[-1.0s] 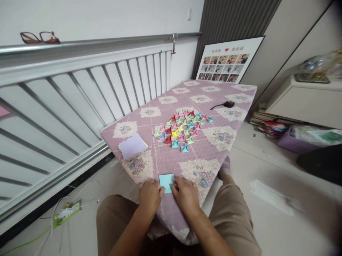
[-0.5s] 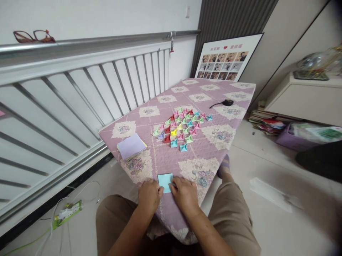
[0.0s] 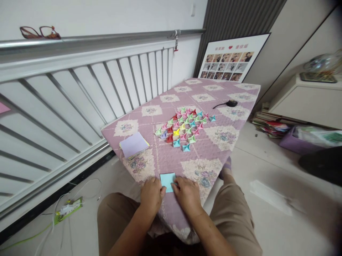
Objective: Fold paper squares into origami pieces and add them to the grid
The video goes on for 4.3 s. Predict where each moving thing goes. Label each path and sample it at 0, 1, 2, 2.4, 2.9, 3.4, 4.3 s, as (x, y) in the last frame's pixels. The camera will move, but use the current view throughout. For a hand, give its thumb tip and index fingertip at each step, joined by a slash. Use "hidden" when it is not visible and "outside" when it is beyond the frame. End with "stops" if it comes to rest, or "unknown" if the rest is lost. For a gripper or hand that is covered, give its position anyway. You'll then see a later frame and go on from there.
light blue origami paper: (168, 182) (169, 182) (170, 182) (170, 182) (168, 183) (170, 182) (161, 182)
left hand: (163, 187)/(160, 187) (164, 188)/(168, 179) (170, 202)/(174, 188) (170, 200)/(171, 187) (168, 203)/(170, 187) (167, 204)/(170, 190) (154, 184)/(154, 183)
right hand: (175, 183)/(175, 183) (175, 183)/(175, 183) (176, 175)/(177, 176) (179, 184)/(177, 179) (171, 200)/(169, 178) (182, 188)/(179, 177) (175, 196)/(172, 189)

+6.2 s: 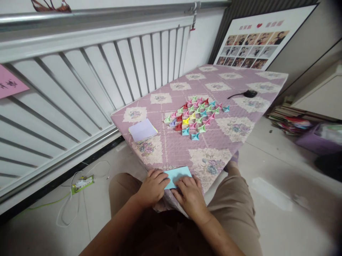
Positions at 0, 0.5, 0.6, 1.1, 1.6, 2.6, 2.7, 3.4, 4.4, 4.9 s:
light blue origami paper: (177, 176) (178, 174) (177, 174) (177, 174) (177, 174) (181, 174) (181, 174) (182, 173) (181, 176) (183, 171)
left hand: (164, 187)/(171, 181) (164, 179)/(163, 181) (164, 178)/(162, 180) (164, 176)/(160, 180) (163, 176)/(159, 177) (171, 181)/(172, 179) (171, 180)/(171, 178) (172, 163)/(174, 160) (186, 163)/(193, 161) (181, 184)/(179, 177)
right hand: (173, 188)/(174, 185) (177, 183)/(179, 187) (177, 182)/(180, 186) (176, 180)/(181, 185) (178, 179)/(181, 182) (190, 182)/(186, 175) (190, 182)/(187, 175) (185, 175)/(183, 177) (189, 183)/(186, 181) (188, 182)/(187, 181)

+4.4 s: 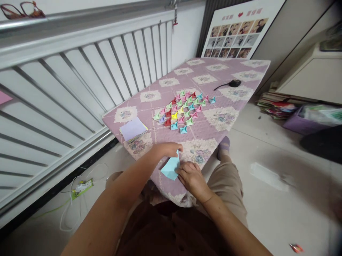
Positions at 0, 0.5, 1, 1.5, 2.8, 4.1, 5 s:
light blue origami paper: (171, 168) (172, 163) (173, 162) (173, 162) (176, 161) (177, 157) (176, 166)
left hand: (175, 155)/(182, 152) (170, 175)/(169, 169) (163, 168)/(161, 171) (163, 167)/(160, 170) (173, 186)/(174, 166) (173, 168)/(171, 164) (171, 167)/(174, 166)
right hand: (177, 173)/(175, 171) (177, 172)/(177, 172) (177, 166)/(181, 170) (176, 164)/(181, 169) (180, 166)/(184, 163) (180, 163)/(187, 157) (188, 166)/(184, 162)

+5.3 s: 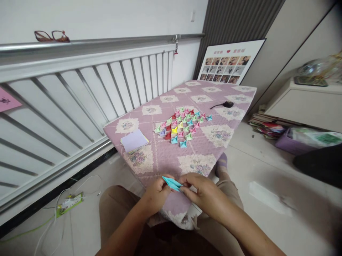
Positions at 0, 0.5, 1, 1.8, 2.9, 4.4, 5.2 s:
light blue origami paper: (173, 183) (172, 180) (173, 181) (175, 187) (176, 181) (182, 173) (182, 182)
left hand: (172, 185)/(175, 183) (171, 181)/(170, 179) (171, 182)/(171, 180) (168, 177)/(172, 180) (168, 176)/(168, 180) (179, 184)/(181, 181) (178, 191)/(181, 187)
right hand: (183, 186)/(179, 186) (179, 184)/(177, 187) (180, 182)/(177, 180) (182, 191)/(170, 185) (186, 186)/(176, 189) (180, 175)/(183, 179) (181, 174)/(182, 179)

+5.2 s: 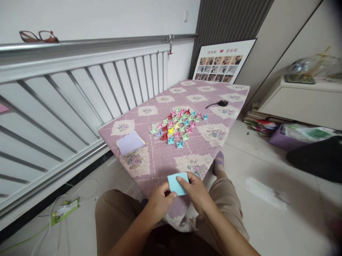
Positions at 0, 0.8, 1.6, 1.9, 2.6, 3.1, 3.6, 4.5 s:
light blue origami paper: (178, 183) (173, 181) (173, 183) (172, 178) (173, 183) stops
left hand: (175, 194)/(178, 189) (172, 191)/(173, 188) (170, 190)/(172, 188) (170, 191)/(171, 187) (167, 186)/(167, 186) (166, 183)/(168, 177) stops
right hand: (178, 176)/(179, 180) (177, 180)/(180, 185) (179, 181)/(177, 179) (174, 192)/(171, 183) (180, 190)/(179, 187) (178, 184)/(178, 175) stops

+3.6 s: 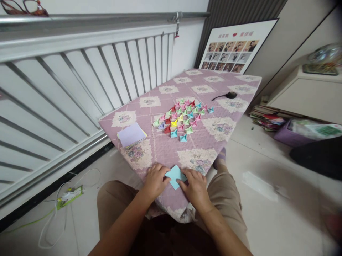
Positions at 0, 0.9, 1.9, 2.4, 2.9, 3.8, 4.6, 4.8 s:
left hand: (169, 178)/(170, 171) (169, 178)/(171, 171) (168, 177)/(169, 176) (166, 182)/(171, 177) (168, 191)/(176, 183) stops
right hand: (180, 178)/(181, 171) (179, 178)/(181, 170) (182, 179)/(182, 181) (184, 186)/(179, 182) (184, 177)/(183, 169) (181, 182)/(178, 181) (182, 188)/(176, 182) (178, 192)/(174, 183)

